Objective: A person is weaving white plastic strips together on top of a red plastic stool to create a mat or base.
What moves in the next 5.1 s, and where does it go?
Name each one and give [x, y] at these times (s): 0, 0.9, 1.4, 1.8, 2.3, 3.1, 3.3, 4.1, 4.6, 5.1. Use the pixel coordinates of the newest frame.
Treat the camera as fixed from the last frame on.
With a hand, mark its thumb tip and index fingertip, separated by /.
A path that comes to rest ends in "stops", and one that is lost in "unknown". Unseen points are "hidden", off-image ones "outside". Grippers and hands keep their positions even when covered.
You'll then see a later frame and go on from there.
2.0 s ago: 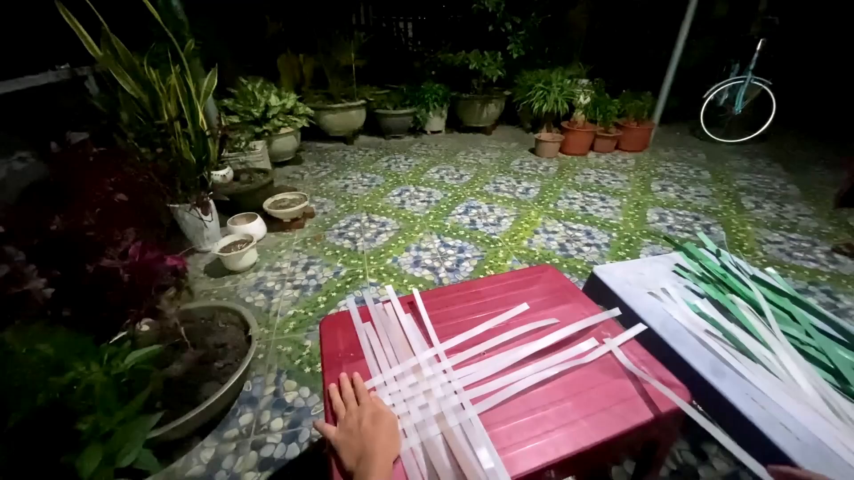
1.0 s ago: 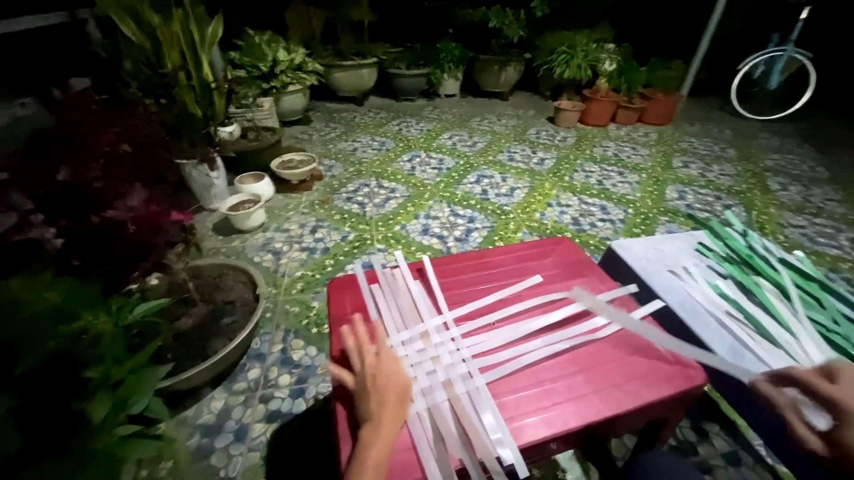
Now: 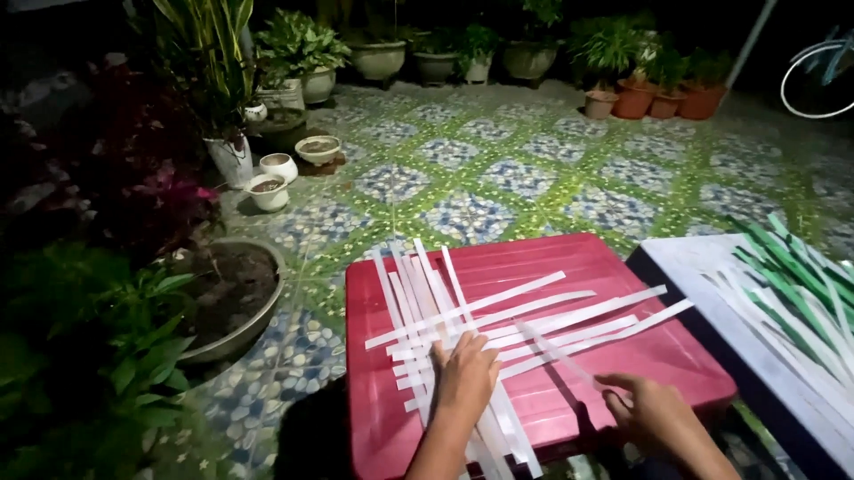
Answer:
single white plastic strip: [576, 369] [598, 385] [682, 356] [644, 357] [599, 365] [607, 375] [595, 371] [625, 356] [529, 387] [524, 391]
left hand: [497, 365]/[498, 354] [491, 361]/[494, 355] [492, 363]/[496, 354] [490, 364]/[495, 355] [492, 358]/[493, 343] [496, 359]/[493, 341] [495, 359]/[491, 341] [486, 362]/[486, 351] [492, 363]/[493, 337] [494, 365]/[496, 352]
right hand: [607, 394]/[596, 381] [634, 409]/[642, 408] [724, 386]/[714, 381] [679, 381]/[669, 375] [633, 402]/[625, 389] [643, 420]/[636, 401] [629, 407]/[620, 392] [639, 368]/[638, 372] [538, 402]/[541, 394] [567, 310]/[589, 295]

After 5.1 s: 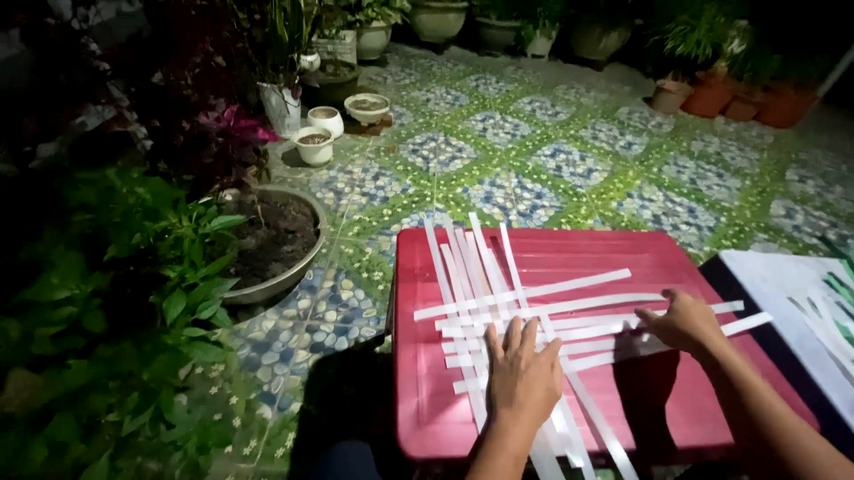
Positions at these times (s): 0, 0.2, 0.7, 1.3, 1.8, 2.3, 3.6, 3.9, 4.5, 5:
left hand: [558, 358]/[560, 345] [559, 357]/[560, 345] [559, 360]/[559, 350] [559, 359]/[559, 348] [560, 358]/[558, 346] [559, 358]/[551, 359] [547, 363]/[552, 370] stops
right hand: [636, 311]/[663, 300] [634, 313]/[666, 321] [630, 322]/[627, 318] [610, 323]/[613, 313] [604, 310]/[603, 307] [564, 319]/[557, 312] [542, 320]/[549, 314] [540, 320]/[547, 321] [553, 321]/[554, 319] [556, 306]/[546, 314]

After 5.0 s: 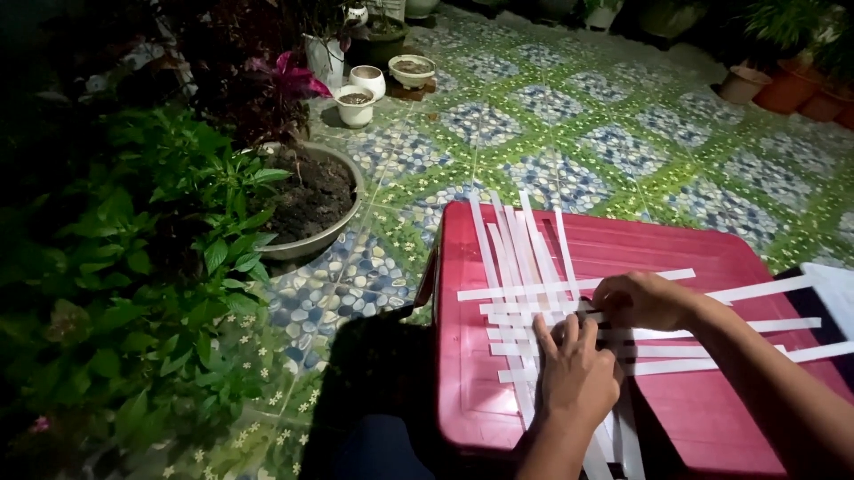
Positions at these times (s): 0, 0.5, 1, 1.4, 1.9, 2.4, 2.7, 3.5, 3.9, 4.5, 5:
single white plastic strip: hidden hidden hidden hidden hidden [654, 376] [660, 379] [625, 369] hidden hidden hidden
right hand: [613, 305]/[599, 311] [608, 321]/[606, 320] [613, 323]/[610, 315] [622, 325]/[614, 321] [639, 320]/[636, 322] [643, 313]/[618, 309] [621, 295]/[606, 296] [597, 289]/[590, 279] [591, 300]/[592, 283] [618, 295]/[608, 286] [607, 282]/[605, 284]

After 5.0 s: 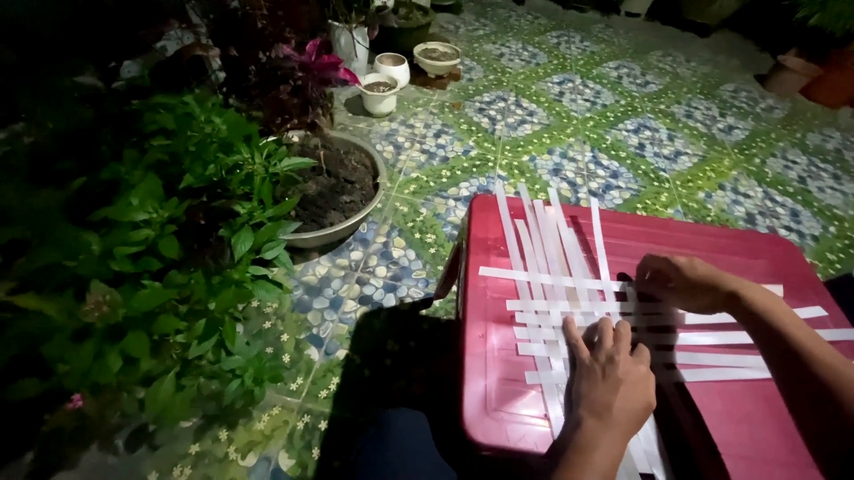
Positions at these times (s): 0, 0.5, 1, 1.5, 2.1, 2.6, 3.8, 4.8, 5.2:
single white plastic strip: hidden hidden hidden hidden [679, 400] [670, 399] [658, 422] [676, 419] [676, 419]
right hand: [642, 283]/[640, 284] [633, 282]/[618, 278] [628, 289]/[614, 281] [628, 300]/[610, 285] [630, 347]/[617, 319] [624, 388]/[590, 326] [670, 405]/[657, 387] [546, 318]/[529, 274] [548, 321]/[532, 273]

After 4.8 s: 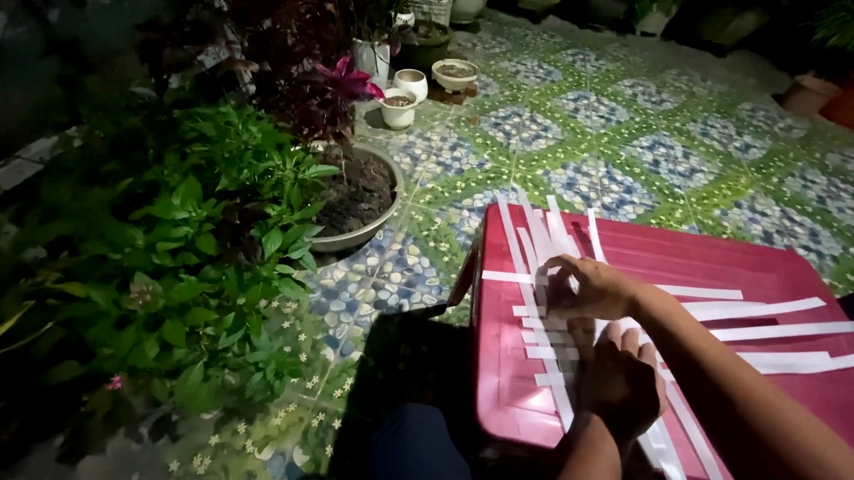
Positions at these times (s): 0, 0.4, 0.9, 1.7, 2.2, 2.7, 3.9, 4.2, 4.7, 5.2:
woven white strip mat: [574, 333] [575, 333] [579, 336] [579, 338] [579, 338] [578, 338] [576, 340] [579, 345] [575, 350] [592, 355]
left hand: [648, 371]/[638, 375] [652, 377]/[643, 373] [663, 391]/[647, 372] [655, 356]/[641, 349] [647, 395]/[646, 389] [639, 391]/[639, 391] [645, 421]/[635, 404] [627, 437]/[611, 427] [632, 402]/[631, 394] [658, 465]/[623, 417]
right hand: [557, 318]/[542, 276] [559, 320]/[545, 276] [565, 309]/[566, 311] [570, 332]/[566, 292] [608, 331]/[607, 300] [602, 329]/[601, 313] [589, 332]/[577, 301] [598, 335]/[577, 309] [583, 348]/[575, 316] [618, 408]/[605, 339]

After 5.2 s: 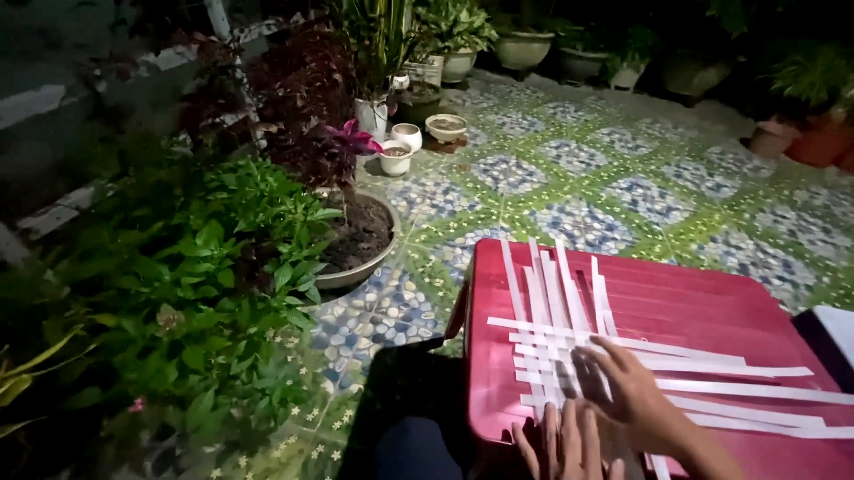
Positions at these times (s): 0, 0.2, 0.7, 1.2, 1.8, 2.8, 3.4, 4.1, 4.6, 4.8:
left hand: [618, 451]/[588, 411] [605, 455]/[565, 410] outside/[581, 467] outside/[584, 470] [608, 469]/[590, 434] [631, 479]/[615, 458] [610, 427]/[620, 450] [613, 349]/[595, 310] [618, 367]/[585, 316] [618, 366]/[591, 315]
right hand: [591, 412]/[576, 350] [572, 416]/[563, 359] [578, 407]/[563, 377] [588, 409]/[584, 406] [615, 414]/[585, 357] [623, 410]/[593, 368] [630, 402]/[616, 329] [631, 413]/[604, 332] [622, 420]/[592, 330] [619, 414]/[595, 327]

